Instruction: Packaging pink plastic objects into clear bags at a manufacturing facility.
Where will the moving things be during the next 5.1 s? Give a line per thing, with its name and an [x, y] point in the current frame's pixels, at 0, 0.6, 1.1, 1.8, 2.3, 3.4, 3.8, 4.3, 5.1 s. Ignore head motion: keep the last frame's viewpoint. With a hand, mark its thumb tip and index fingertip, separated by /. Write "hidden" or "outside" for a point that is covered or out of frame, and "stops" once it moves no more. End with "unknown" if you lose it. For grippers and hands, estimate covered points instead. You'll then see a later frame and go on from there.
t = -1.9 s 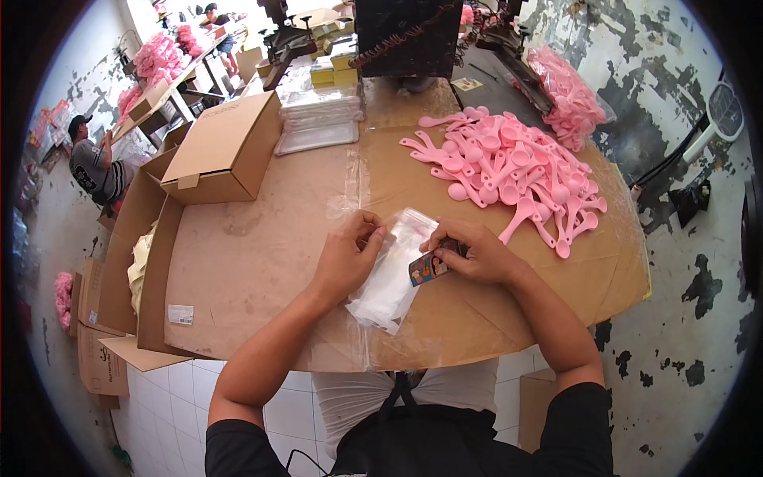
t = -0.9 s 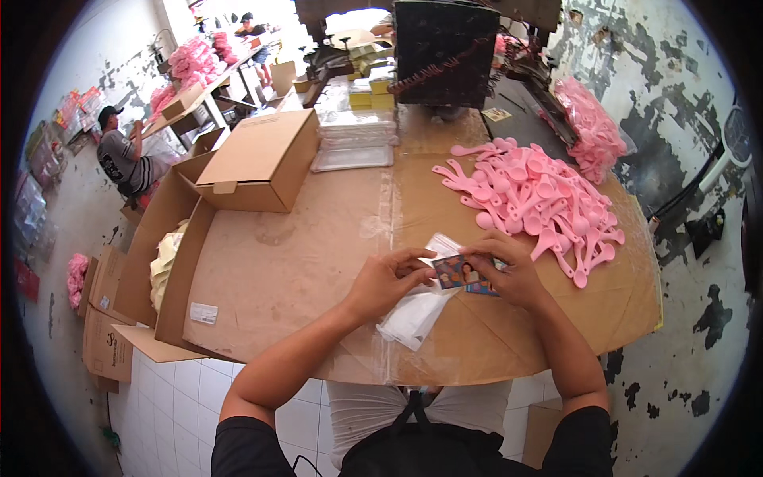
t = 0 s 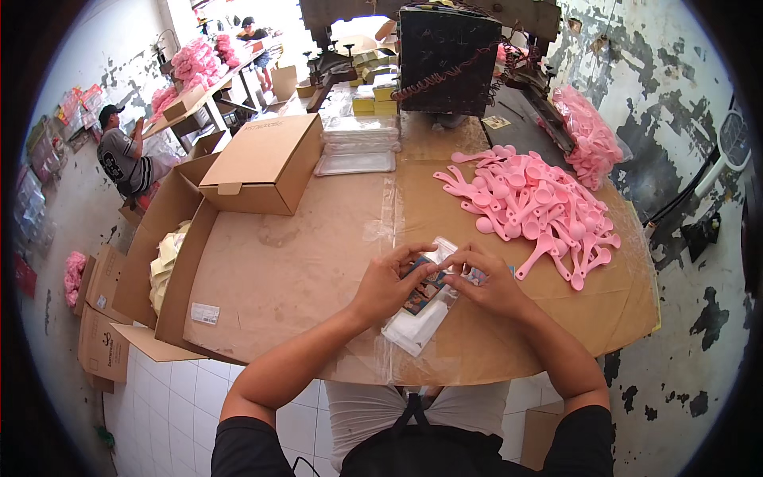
pink plastic scoop: hidden hidden hidden [455, 230] [445, 241] [420, 286] hidden hidden hidden
left hand: [431, 269]/[432, 248] [423, 260]/[425, 242] [418, 253]/[421, 240] [426, 262]/[429, 245] [427, 262]/[432, 248] [402, 249]/[422, 222] [418, 253]/[424, 226] [422, 263]/[424, 233] [408, 242]/[414, 223]
right hand: [448, 282]/[441, 268] [510, 223]/[506, 215] [518, 212]/[516, 195] [462, 212]/[456, 179] [447, 227]/[442, 197] [433, 240]/[439, 231] [441, 225]/[446, 212] [434, 229]/[431, 213] [556, 226]/[559, 201]

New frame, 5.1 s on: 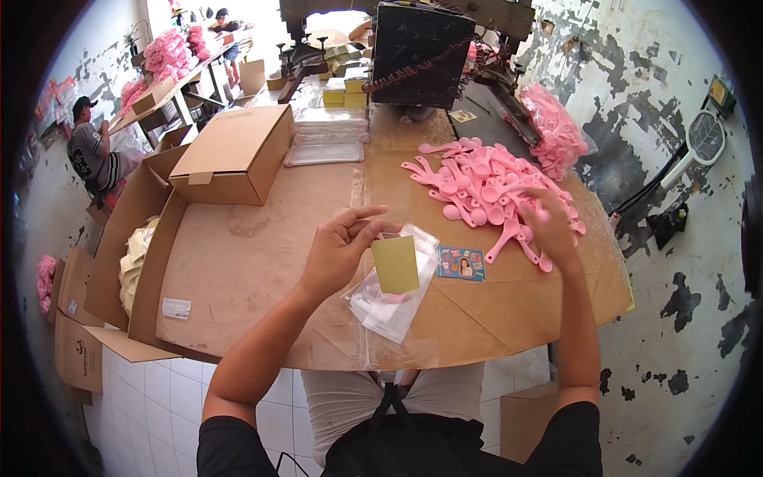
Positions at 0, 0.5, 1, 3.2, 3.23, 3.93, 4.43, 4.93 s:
printed card with yellow back: [460, 264] [460, 264] [460, 264] [462, 264] [463, 265] [434, 239] [426, 264] [402, 247]
clear plastic bag: hidden hidden hidden [393, 271] [394, 272] [386, 285] [389, 292] [392, 261]
left hand: [380, 227]/[385, 210] [381, 230]/[387, 221] [381, 234]/[388, 227] [392, 253]/[391, 249] [393, 255]/[390, 252] [400, 259]/[401, 255] [406, 272]/[407, 251] [398, 256]/[395, 226]
right hand: [523, 213]/[526, 189] [412, 233]/[404, 224] [420, 231]/[411, 228] [457, 262]/[456, 246] [458, 261]/[456, 245] [435, 234]/[435, 221] [419, 262]/[412, 246] [418, 244]/[415, 234]

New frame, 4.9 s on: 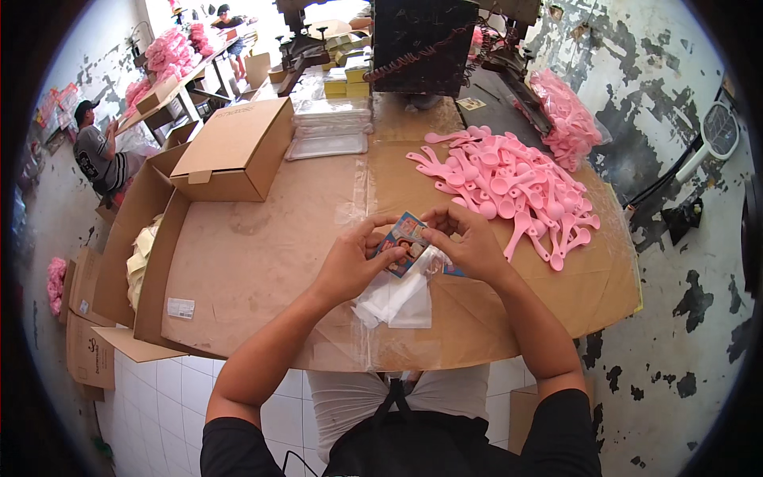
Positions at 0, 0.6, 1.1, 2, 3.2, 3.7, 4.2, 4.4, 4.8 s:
printed card with yellow back: [403, 243] [389, 260] [389, 261] [403, 277] [405, 279] [403, 284] [409, 264] stops
clear plastic bag: [396, 256] [385, 266] [386, 267] [399, 285] [406, 283] [402, 289] [411, 269] stops
pink plastic scoop: hidden hidden [448, 219] [413, 257] hidden hidden [408, 293] stops
left hand: [402, 251]/[399, 220] [398, 244]/[400, 219] [400, 249]/[401, 224] [413, 258]/[421, 246] [398, 240]/[402, 221] [401, 252]/[405, 220] [400, 229]/[398, 199] [389, 231]/[387, 203] [389, 229]/[392, 212]
right hand: [423, 238]/[420, 228] [522, 183]/[519, 170] [462, 214]/[454, 207] [431, 233]/[409, 198] [432, 205]/[434, 193] [430, 210]/[430, 198] [658, 257]/[669, 242] [646, 269]/[655, 255] [520, 228]/[518, 203]

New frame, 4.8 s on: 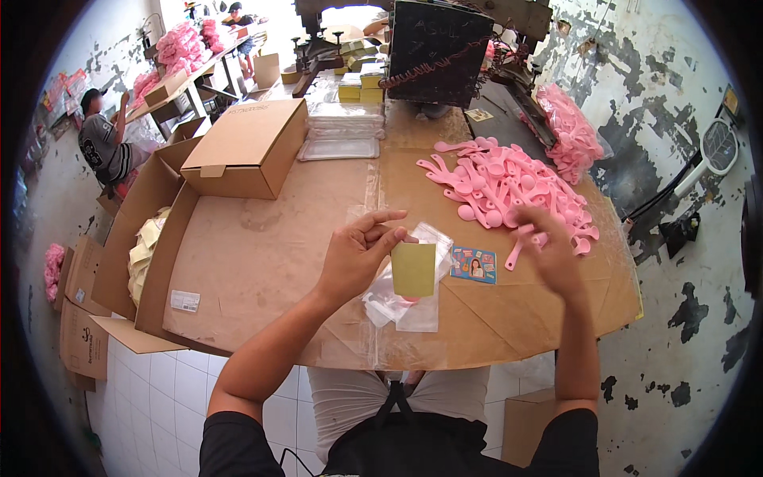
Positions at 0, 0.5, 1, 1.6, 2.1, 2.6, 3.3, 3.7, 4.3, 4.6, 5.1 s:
printed card with yellow back: [414, 270] [418, 257] [420, 264] [420, 264] [388, 249] hidden hidden hidden hidden hidden hidden
clear plastic bag: [414, 273] [418, 261] [420, 268] [420, 270] [387, 255] hidden hidden hidden hidden hidden hidden
pink plastic scoop: [411, 297] [417, 283] [417, 296] [416, 297] [388, 283] hidden hidden hidden hidden hidden hidden
printed card with yellow back: [473, 265] [473, 265] [473, 265] [473, 265] [473, 265] [473, 265] [473, 265] [473, 265] [453, 237] [443, 259] [404, 269]
clear plastic bag: hidden hidden hidden hidden hidden [405, 275] [396, 266] [358, 254] [386, 284] [391, 292] [395, 279]
left hand: [399, 233]/[402, 216] [402, 236]/[408, 230] [397, 240]/[406, 229] [398, 240]/[407, 232] [360, 246]/[362, 233] [246, 209]/[254, 201] [395, 248]/[399, 231] [363, 211]/[373, 212] [408, 251]/[411, 258] [414, 263]/[415, 264] [401, 245]/[406, 243]
right hand: [522, 235]/[521, 212] [433, 237]/[426, 227] [440, 235]/[432, 228] [440, 239]/[431, 227] [427, 257]/[422, 236] [424, 270]/[421, 261] [428, 247]/[424, 226] [455, 239]/[460, 220] [462, 229]/[460, 222] [446, 248]/[441, 234] [420, 262]/[418, 243]

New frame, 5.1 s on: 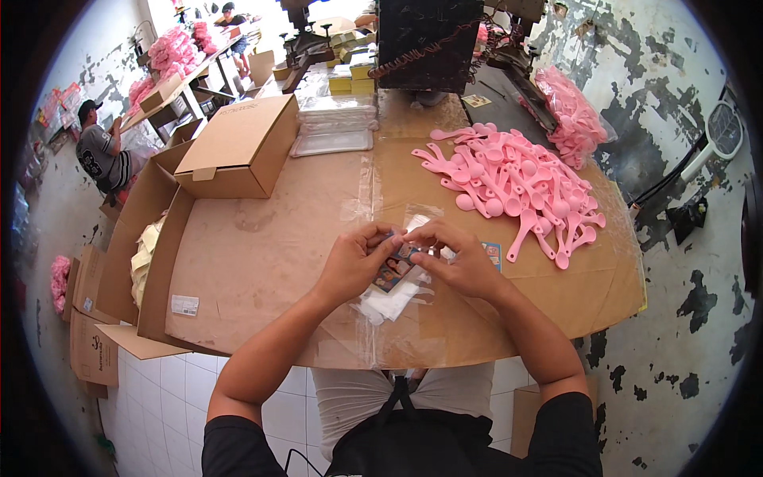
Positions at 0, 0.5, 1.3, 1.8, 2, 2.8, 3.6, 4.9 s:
printed card with yellow back: [396, 266] [395, 270] [381, 262] [401, 294] [398, 302] [367, 349] [423, 371] [377, 277]
clear plastic bag: [391, 274] [390, 272] [387, 267] [397, 295] [398, 297] [426, 244] [420, 277] [390, 255]
pink plastic scoop: hidden hidden [441, 224] [415, 277] [409, 280] [423, 234] hidden hidden
left hand: [396, 239]/[402, 236] [397, 240]/[404, 236] [397, 237]/[399, 227] [413, 267]/[421, 261] [414, 261]/[424, 257] [417, 254]/[431, 224] [417, 241]/[423, 219] [377, 206]/[388, 195]
right hand: [416, 257]/[413, 236] [468, 204]/[471, 193] [449, 227]/[444, 219] [445, 245]/[408, 222] [457, 248]/[405, 221] [437, 216]/[437, 207] [436, 233]/[440, 219] [649, 235]/[664, 213]

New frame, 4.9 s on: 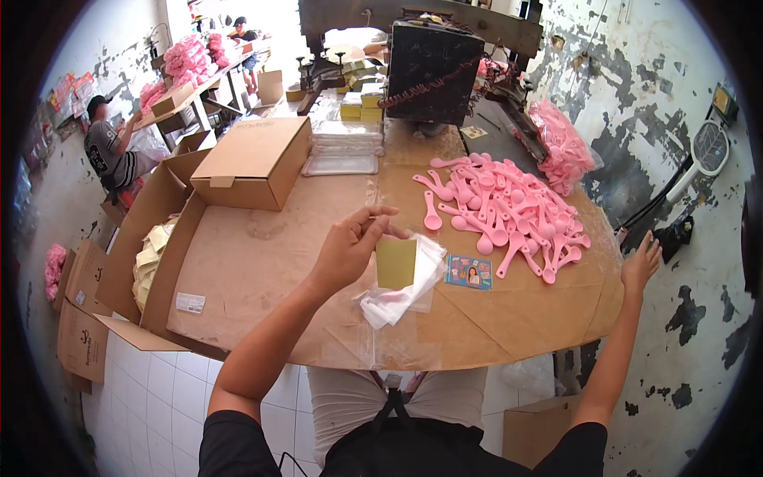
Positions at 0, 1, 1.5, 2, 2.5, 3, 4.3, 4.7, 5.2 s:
printed card with yellow back: [396, 262] [400, 268] [400, 270] [400, 271] [399, 272] [405, 265] [407, 271] [404, 260] [214, 230]
clear plastic bag: [396, 266] [400, 268] [399, 270] [400, 272] [399, 273] [404, 269] [407, 275] [404, 266] [218, 233]
pink plastic scoop: hidden [389, 248] [388, 251] [389, 252] [388, 254] hidden [406, 301] [406, 290] [233, 244]
left hand: [387, 221]/[396, 213] [376, 225]/[373, 217] [372, 224]/[372, 221] [374, 223]/[371, 214] [370, 220]/[372, 217] [387, 229]/[391, 211] [388, 243]/[396, 239] [384, 243]/[388, 227] [199, 250]/[206, 241]
right hand: [638, 255]/[652, 233] [409, 261]/[406, 238] [410, 265]/[405, 244] [410, 264]/[407, 244] [409, 266]/[405, 246] [420, 253]/[414, 238] [426, 246]/[419, 241] [418, 256]/[412, 234] [425, 274]/[425, 263]

